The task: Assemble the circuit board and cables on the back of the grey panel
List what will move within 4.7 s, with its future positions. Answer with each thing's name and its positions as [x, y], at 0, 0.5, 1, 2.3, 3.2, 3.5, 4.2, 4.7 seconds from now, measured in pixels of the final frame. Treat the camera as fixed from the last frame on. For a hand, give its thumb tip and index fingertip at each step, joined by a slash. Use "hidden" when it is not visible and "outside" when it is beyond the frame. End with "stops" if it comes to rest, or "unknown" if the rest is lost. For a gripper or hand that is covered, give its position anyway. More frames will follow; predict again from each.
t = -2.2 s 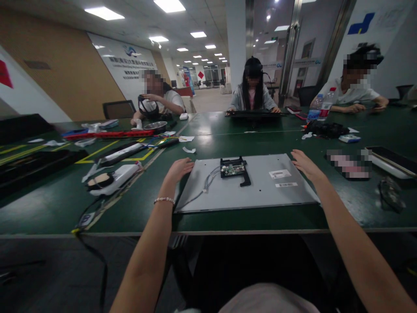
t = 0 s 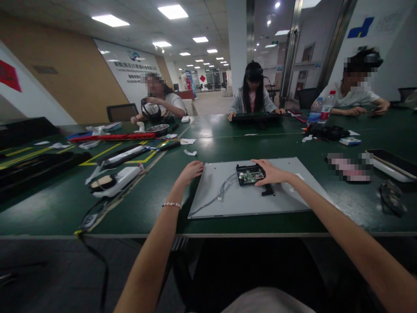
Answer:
circuit board in black bracket: [251, 176] [253, 179] [251, 173] [258, 179] stops
white tape strip: [190, 153] [190, 153] [194, 151] [216, 150] [244, 162] [241, 162] [233, 164] [228, 165]
left hand: [204, 165]/[203, 164] [197, 163]/[197, 159] [199, 155]/[197, 152] [214, 153]/[216, 150] [241, 162]/[243, 159] [233, 165]/[235, 166] [249, 178]/[246, 164] [249, 186]/[252, 165]
right hand: [256, 185]/[250, 160] [258, 186]/[256, 163] [259, 181]/[256, 166] [265, 180]/[262, 164] [250, 161]/[247, 162] [264, 159]/[260, 158] [259, 163]/[255, 164] [252, 166]/[249, 166]

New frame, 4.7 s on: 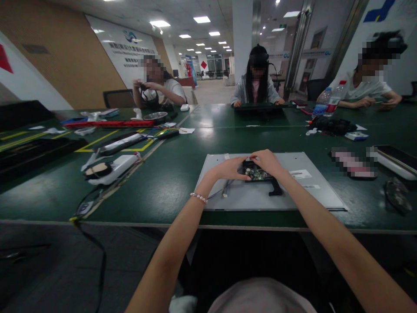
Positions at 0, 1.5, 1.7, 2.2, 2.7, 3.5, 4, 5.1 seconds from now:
white tape strip: [227, 156] [230, 162] [230, 161] [231, 161] [233, 158] [235, 176] [233, 178] [234, 181]
left hand: [248, 179]/[252, 158] [231, 156]/[230, 148] [227, 158]/[228, 150] [226, 160]/[231, 155] [224, 151]/[228, 150] [226, 169]/[230, 168] [227, 173]/[231, 172] [228, 175]/[231, 176]
right hand: [252, 159]/[249, 159] [253, 161]/[249, 161] [253, 161]/[249, 160] [257, 157]/[251, 156] [257, 155]/[251, 154] [246, 181]/[235, 179] [242, 183]/[239, 187] [241, 185]/[239, 190]

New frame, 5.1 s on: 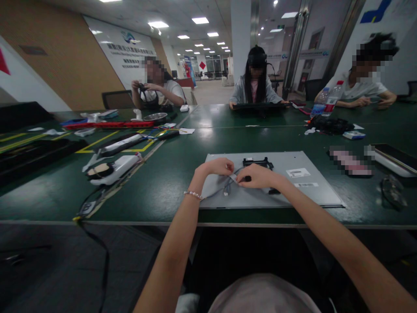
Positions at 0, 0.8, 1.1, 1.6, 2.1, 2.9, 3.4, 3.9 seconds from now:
grey metal display panel: [262, 179] [262, 179] [262, 179] [262, 179] [245, 177] [209, 169] [202, 168] [200, 167]
circuit board in black bracket: [258, 169] [258, 169] [258, 169] [258, 169] [258, 169] [209, 164] [202, 162] hidden
white tape strip: [235, 178] [236, 181] [235, 179] [179, 165] stops
left hand: [228, 174]/[231, 175] [236, 183]/[231, 175] [237, 185]/[231, 176] [239, 164]/[236, 161] [227, 152]/[225, 150] [227, 160]/[221, 154] [216, 161]/[208, 155] unknown
right hand: [242, 184]/[239, 188] [248, 165]/[247, 162] [281, 161]/[276, 159] [311, 185]/[302, 173] [289, 184]/[281, 172] [248, 175]/[245, 165] [237, 174]/[236, 164] [237, 173]/[235, 164]

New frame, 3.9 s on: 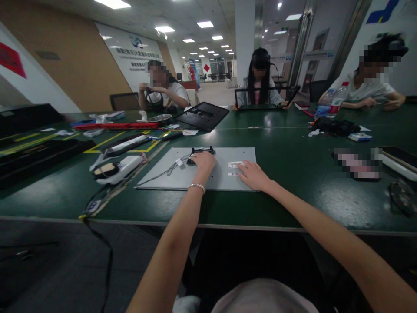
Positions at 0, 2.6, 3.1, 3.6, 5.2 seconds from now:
grey metal display panel: [205, 168] [205, 168] [205, 168] [205, 168] [221, 173]
white tape strip: [180, 163] [175, 154] [191, 138] [193, 145] [193, 145]
right hand: [239, 174]/[238, 166] [234, 177]/[234, 167] [233, 176]/[233, 166] [235, 178]/[234, 168] [277, 143]/[274, 145]

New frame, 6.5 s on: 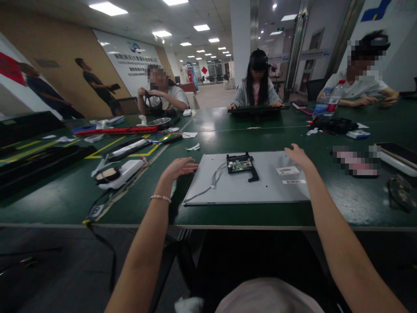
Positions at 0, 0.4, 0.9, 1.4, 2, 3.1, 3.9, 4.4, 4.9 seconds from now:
grey metal display panel: [249, 177] [256, 178] [262, 181] stops
circuit board in black bracket: [240, 164] [240, 164] [240, 164] [247, 165] [256, 167] stops
white tape strip: [193, 148] [193, 148] [193, 148] [193, 148] [193, 148] [193, 148] [195, 144] [208, 142] [235, 158]
left hand: [194, 158]/[194, 160] [199, 160]/[199, 160] [201, 160]/[201, 161] [202, 161]/[202, 162] [203, 160]/[203, 160] [206, 161]/[207, 154] [193, 147]/[193, 150] [205, 146]/[207, 147] [231, 160]/[232, 163]
right hand: [285, 148]/[291, 145] [288, 151]/[295, 146] [274, 153]/[279, 143] [252, 175]/[248, 151] [260, 178]/[256, 151] [261, 159]/[259, 150] [271, 154]/[265, 149] [267, 160]/[262, 154] [267, 164]/[262, 156]

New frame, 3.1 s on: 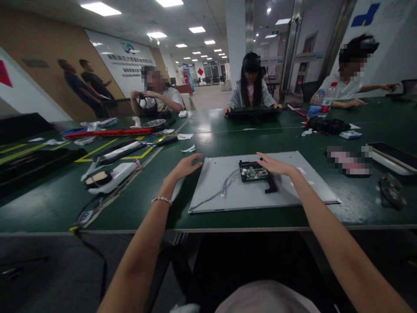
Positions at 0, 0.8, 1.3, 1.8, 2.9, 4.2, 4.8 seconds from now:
white tape strip: [189, 150] [191, 146] [204, 144] [231, 160] [234, 164] [233, 166] [236, 167]
left hand: [201, 163]/[203, 156] [189, 149]/[189, 152] [201, 148]/[204, 149] [227, 162]/[228, 165] [227, 169]/[227, 171] [226, 170]/[226, 172] [233, 172]/[237, 168]
right hand: [257, 160]/[255, 152] [267, 156]/[261, 151] [263, 162]/[258, 156] [263, 165]/[259, 157] [264, 172]/[261, 160] [268, 171]/[262, 164] [261, 163]/[256, 158]

